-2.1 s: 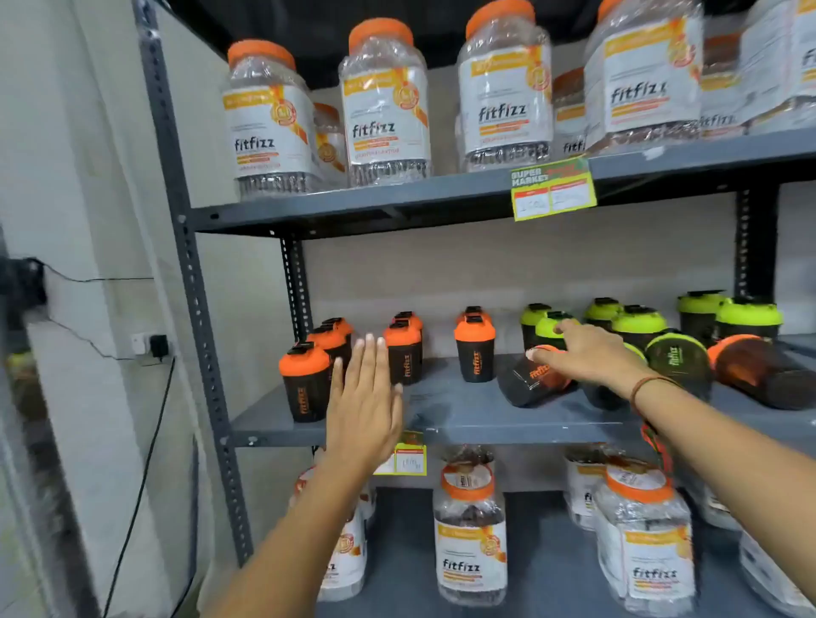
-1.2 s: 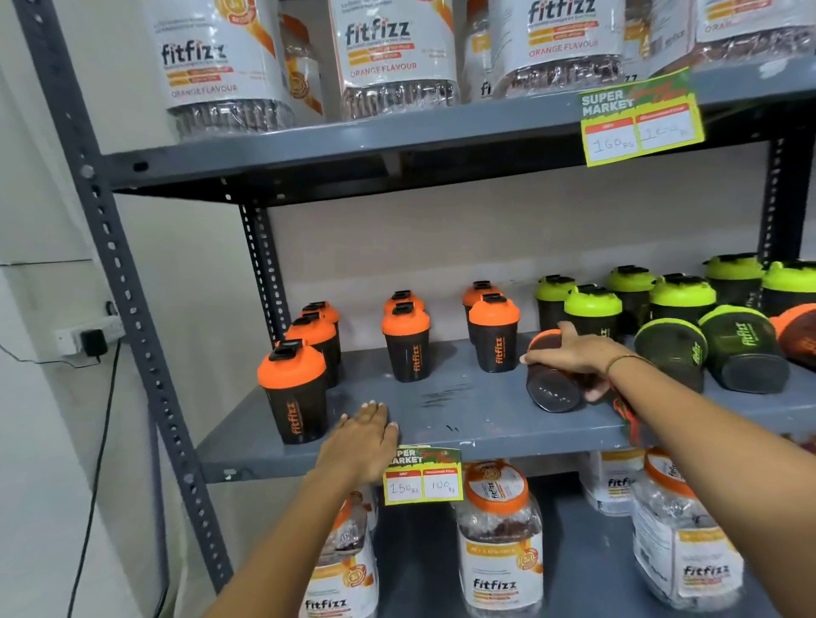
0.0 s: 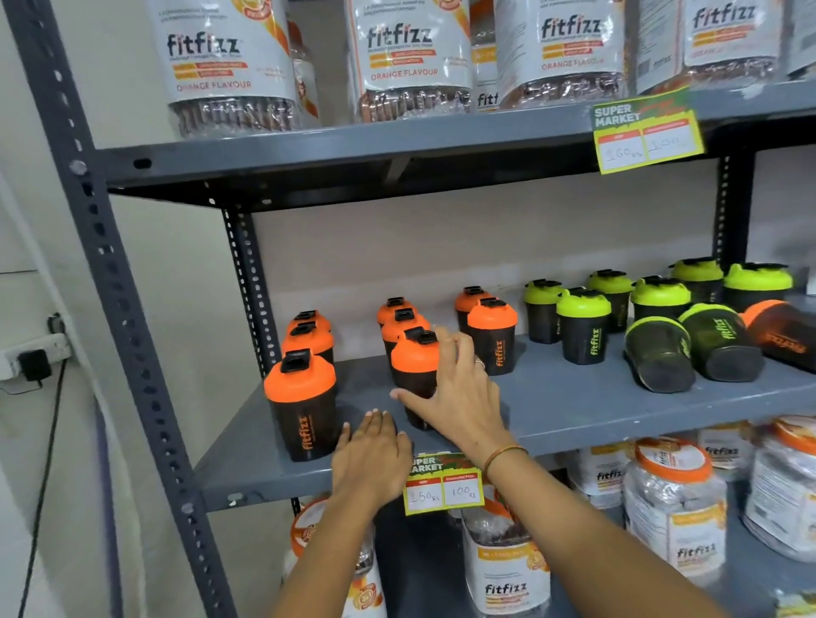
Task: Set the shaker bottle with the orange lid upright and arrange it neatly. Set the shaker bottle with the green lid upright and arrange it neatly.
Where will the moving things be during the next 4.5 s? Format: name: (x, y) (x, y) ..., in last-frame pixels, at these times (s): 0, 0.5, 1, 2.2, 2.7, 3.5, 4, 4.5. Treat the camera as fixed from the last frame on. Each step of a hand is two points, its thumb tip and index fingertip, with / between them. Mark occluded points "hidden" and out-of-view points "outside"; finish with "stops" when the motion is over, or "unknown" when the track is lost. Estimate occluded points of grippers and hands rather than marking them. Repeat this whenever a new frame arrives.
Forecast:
orange-lid shaker bottle: (783, 334) (783, 334) (781, 338) (573, 295) (531, 362) stops
green-lid shaker bottle: (659, 354) (659, 354) (659, 354) (659, 354) (659, 354) (659, 354) (640, 364) (638, 344)
left hand: (400, 429)/(385, 406) (445, 419)/(415, 374) (611, 395)/(583, 378) (521, 422)/(492, 401) (523, 420)/(493, 398) (632, 413)/(615, 407) (620, 404)/(601, 382) (621, 403)/(601, 384)
right hand: (394, 389)/(439, 328) (591, 320)/(615, 298) (783, 294)/(797, 276) (575, 301)/(573, 287) (539, 378)/(523, 336) (663, 310)/(705, 324) (610, 346)/(634, 317) (622, 339)/(645, 302)

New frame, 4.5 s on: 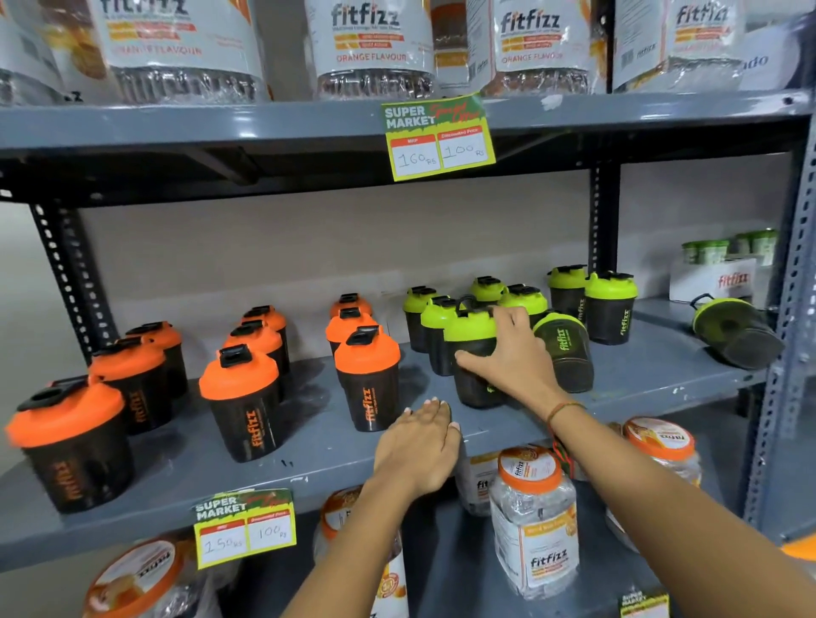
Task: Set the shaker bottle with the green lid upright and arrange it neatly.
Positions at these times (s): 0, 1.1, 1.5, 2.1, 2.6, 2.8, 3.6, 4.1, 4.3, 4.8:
green-lid shaker bottle: (566, 350) (571, 334) (556, 346) (555, 347) (555, 347) (555, 347) (555, 347) (555, 347) (555, 344) (567, 344)
green-lid shaker bottle: (736, 333) (736, 333) (736, 333) (736, 333) (704, 337) (700, 335) (686, 328) (685, 328) (683, 328) (673, 332)
left hand: (453, 421)/(445, 399) (451, 421)/(439, 396) (453, 421)/(442, 397) (466, 414)/(442, 394) (458, 411)/(441, 390) (459, 411)/(442, 389) (463, 412)/(442, 391) (631, 389)/(582, 334) (611, 384)/(522, 339) (621, 367)/(564, 358)
right hand: (457, 354)/(488, 314) (549, 319)/(592, 306) (547, 358)/(565, 311) (669, 302)/(700, 282) (669, 325)/(703, 316) (670, 323)/(696, 306) (663, 343)/(715, 293) (687, 334)/(688, 291) (679, 345)/(673, 310) (677, 355)/(670, 320)

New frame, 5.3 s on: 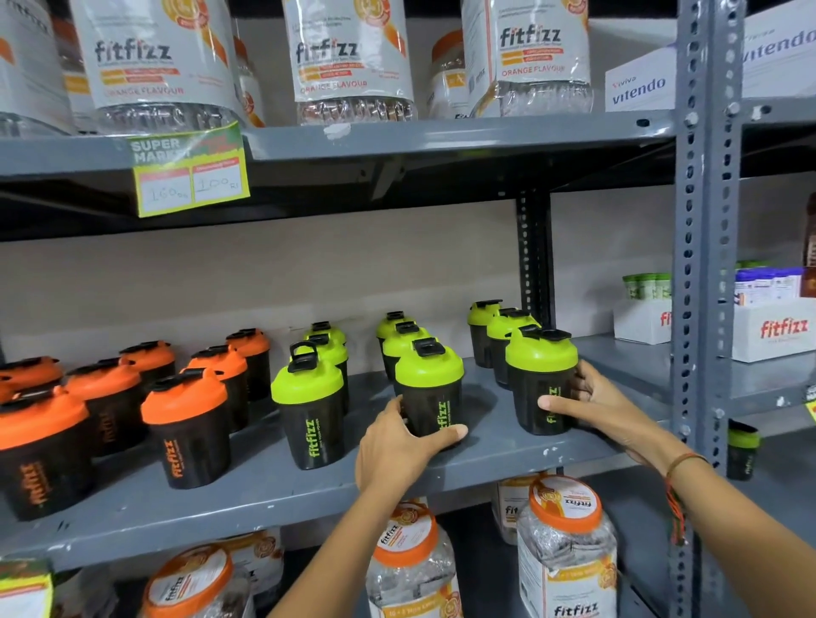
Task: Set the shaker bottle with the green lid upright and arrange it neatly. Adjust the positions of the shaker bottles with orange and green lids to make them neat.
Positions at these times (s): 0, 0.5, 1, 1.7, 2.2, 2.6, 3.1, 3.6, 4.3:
green-lid shaker bottle: (310, 412) (310, 412) (310, 412) (310, 412) (310, 412) (313, 411) (327, 413) (331, 414) (348, 411)
left hand: (470, 422)/(425, 401) (409, 296)/(395, 275) (421, 349)/(403, 320) (423, 328)/(402, 301) (254, 275)/(251, 273) (199, 458)/(145, 416) (208, 465)/(177, 440) (188, 469)/(153, 431) outside
right hand: (542, 404)/(544, 356) (575, 308)/(571, 294) (531, 345)/(515, 323) (536, 320)/(532, 295) (397, 256)/(400, 225) (261, 442)/(343, 362) (284, 460)/(323, 385) (274, 446)/(345, 361) outside/(74, 376)

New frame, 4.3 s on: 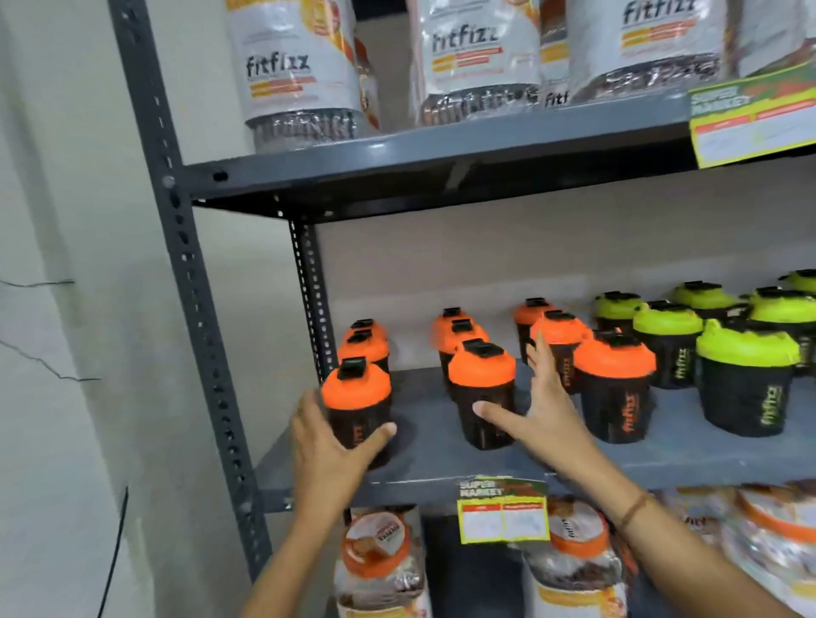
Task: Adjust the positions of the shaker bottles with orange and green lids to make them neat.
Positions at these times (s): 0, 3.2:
orange-lid shaker bottle: (485, 395) (493, 414)
left hand: (396, 429)/(323, 386) (376, 342)/(353, 338)
right hand: (473, 409)/(533, 328) (465, 345)/(481, 308)

